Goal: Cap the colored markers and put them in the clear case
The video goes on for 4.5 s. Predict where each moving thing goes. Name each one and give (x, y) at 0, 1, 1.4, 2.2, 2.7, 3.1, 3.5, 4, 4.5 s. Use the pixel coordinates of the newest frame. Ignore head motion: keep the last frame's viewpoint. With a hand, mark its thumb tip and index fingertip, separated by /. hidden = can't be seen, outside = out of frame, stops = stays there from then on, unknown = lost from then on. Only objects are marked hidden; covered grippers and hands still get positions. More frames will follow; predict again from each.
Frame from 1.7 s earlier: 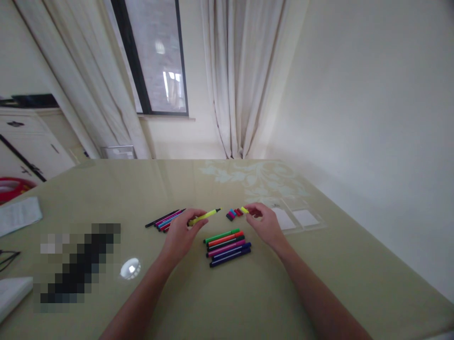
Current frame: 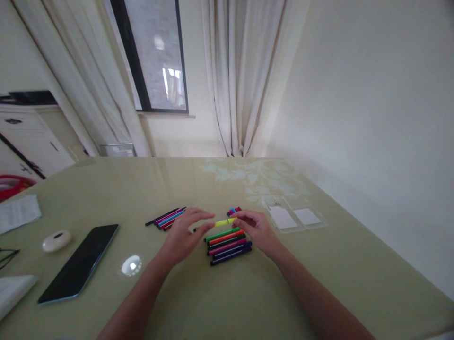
yellow marker: (219, 224) (224, 236) stops
brown marker: hidden (198, 212) (208, 219) (216, 225) (217, 223) (220, 232) stops
red marker: (173, 221) (173, 221) (173, 221) (173, 221) (173, 221) (173, 221) (188, 217) (209, 218) (212, 222)
left hand: (212, 221)/(214, 218) (199, 214)/(198, 213) (210, 221)/(209, 218) (219, 227)/(220, 225) (199, 210)/(200, 207) (176, 217)/(176, 218) (183, 217)/(183, 219) (211, 219)/(210, 217) (215, 223)/(215, 221)
right hand: (234, 219)/(230, 218) (245, 214)/(242, 212) (241, 214)/(236, 212) (234, 221)/(230, 219) (234, 218)/(231, 217) (238, 225)/(230, 228) (241, 216)/(237, 212) (241, 214)/(238, 212) (237, 218)/(232, 215)

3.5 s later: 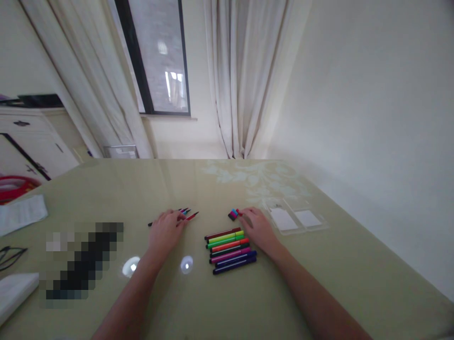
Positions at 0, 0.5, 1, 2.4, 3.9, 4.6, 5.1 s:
red marker: (190, 217) (211, 218) (214, 222) (221, 229) (222, 226) stops
light blue marker: (174, 219) (174, 219) (174, 219) (182, 216) (217, 224) (219, 227) (222, 228)
left hand: (185, 218)/(184, 220) (212, 220)/(211, 219) (216, 224)/(216, 222) (176, 219)/(175, 219) (216, 225)/(218, 225) (192, 212)/(197, 212) (174, 217)/(174, 218)
right hand: (241, 218)/(237, 213) (242, 216)/(238, 213) (238, 219)/(233, 216) (236, 224)/(233, 226) (235, 220)/(231, 219) (235, 220)/(232, 220) (236, 217)/(232, 216)

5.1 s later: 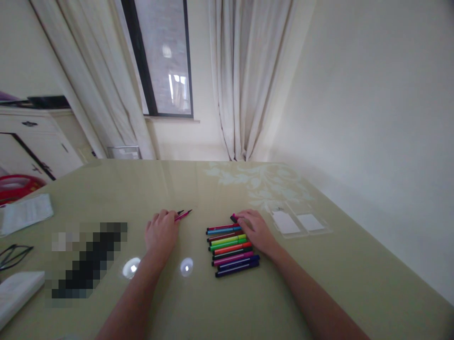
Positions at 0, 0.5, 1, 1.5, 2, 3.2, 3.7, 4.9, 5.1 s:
magenta marker: (182, 215) (207, 217) (218, 219) (222, 221) (225, 226) (227, 232) stops
black marker: (169, 218) (169, 218) (169, 218) (169, 218) (169, 218) (210, 218) (217, 222) (225, 225) (225, 225)
black marker cap: (233, 219) (233, 219) (233, 219) (233, 219) (233, 219) (245, 213) (241, 218) hidden hidden
left hand: (176, 218)/(177, 220) (204, 218)/(205, 219) (213, 222)/(216, 220) (217, 225)/(220, 223) (218, 227)/(222, 226) (210, 220)/(210, 218) (215, 224)/(217, 223) (220, 229)/(223, 228) (220, 229)/(224, 228)
right hand: (239, 220)/(234, 218) (243, 217)/(243, 219) (241, 217)/(241, 217) (239, 221)/(237, 220) (237, 225)/(236, 224) (244, 214)/(243, 216) (240, 219)/(238, 217) (238, 225)/(236, 224) (238, 226)/(235, 225)

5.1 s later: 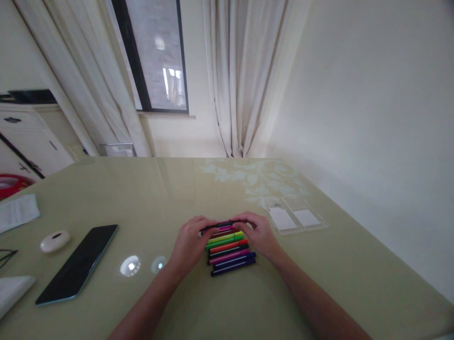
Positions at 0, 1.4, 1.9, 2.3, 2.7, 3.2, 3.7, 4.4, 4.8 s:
light green marker: (225, 242) (239, 238) hidden hidden hidden hidden hidden (160, 235) (160, 235)
yellow marker: (225, 238) (238, 234) hidden hidden hidden hidden hidden (162, 230) (162, 230)
red marker: hidden (218, 219) (216, 217) (199, 209) (177, 205) (173, 206) stops
light blue marker: hidden (212, 224) hidden hidden hidden hidden hidden (171, 209) (171, 209)
dark purple marker: (233, 267) (242, 265) hidden hidden hidden hidden (185, 238) (197, 238) (212, 237)
dark blue marker: (234, 262) (244, 258) hidden hidden hidden hidden hidden (161, 247) (161, 247)
pink marker: (229, 257) (241, 253) hidden hidden hidden hidden hidden hidden (158, 247)
dark green marker: (228, 252) (241, 248) hidden hidden hidden hidden hidden hidden (163, 239)
orange marker: (228, 246) (241, 243) hidden hidden hidden hidden hidden hidden (165, 234)
clear plastic case: (294, 218) (294, 218) (294, 218) (293, 217) (285, 218) (251, 226) (246, 232) (245, 236) (245, 236)
left hand: (216, 227)/(220, 225) (253, 271)/(236, 224) (250, 236)/(230, 213) (226, 226)/(211, 207) (200, 219)/(190, 202) (192, 217)/(186, 205) (189, 216)/(184, 221) (204, 217)/(204, 222) (213, 215)/(210, 214)
right hand: (234, 223)/(231, 222) (261, 202)/(259, 201) (280, 204)/(280, 202) (284, 207)/(281, 207) (283, 209)/(279, 205) (250, 217)/(245, 214) (243, 222)/(242, 221) (241, 221)/(239, 222) (213, 223)/(213, 213)

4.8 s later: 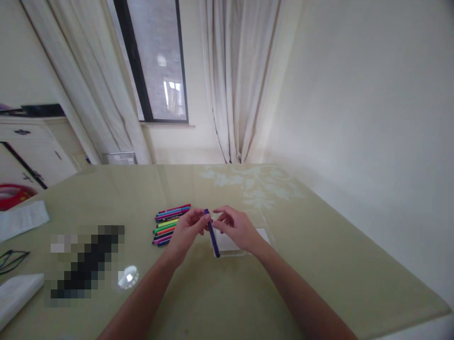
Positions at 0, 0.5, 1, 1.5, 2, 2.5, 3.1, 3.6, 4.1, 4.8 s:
dark purple marker: (212, 233) (220, 227) (219, 234) (216, 235) stops
dark blue marker: (165, 244) (165, 244) (165, 244) (165, 244) (188, 233) (198, 227) (217, 224) (226, 232) (223, 234) (221, 236)
left hand: (212, 216)/(210, 216) (214, 220)/(213, 220) (220, 264)/(221, 229) (219, 262)/(222, 242) (192, 224)/(190, 228) (204, 220)/(204, 226) (216, 226)/(219, 227) (220, 247)/(220, 225) (219, 262)/(221, 225) (221, 261)/(226, 239)
right hand: (212, 224)/(212, 215) (220, 222)/(220, 207) (220, 225)/(219, 213) (219, 232)/(215, 229) (223, 222)/(220, 222) (222, 218)/(219, 219) (230, 208)/(226, 206) (226, 217)/(224, 211) (221, 220)/(221, 214) (221, 230)/(219, 230)

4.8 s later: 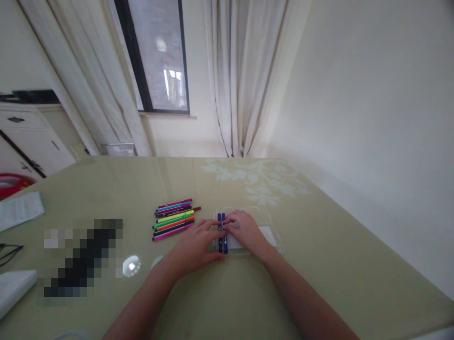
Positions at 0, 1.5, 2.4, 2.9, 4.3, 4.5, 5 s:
pink marker: (172, 232) (221, 235) (230, 231) (230, 235) stops
dark green marker: (173, 229) (173, 229) (173, 229) (173, 229) (207, 236) (207, 239) (224, 230)
left hand: (223, 258)/(228, 236) (220, 217)/(218, 210) (226, 262)/(234, 236) (227, 262)/(232, 242) (208, 219)/(207, 223) (206, 239)/(202, 237) (219, 216)/(221, 216)
right hand: (224, 225)/(221, 225) (218, 226)/(217, 214) (228, 221)/(227, 209) (230, 224)/(224, 219) (228, 215)/(225, 215) (227, 215)/(224, 215) (220, 220)/(217, 214)

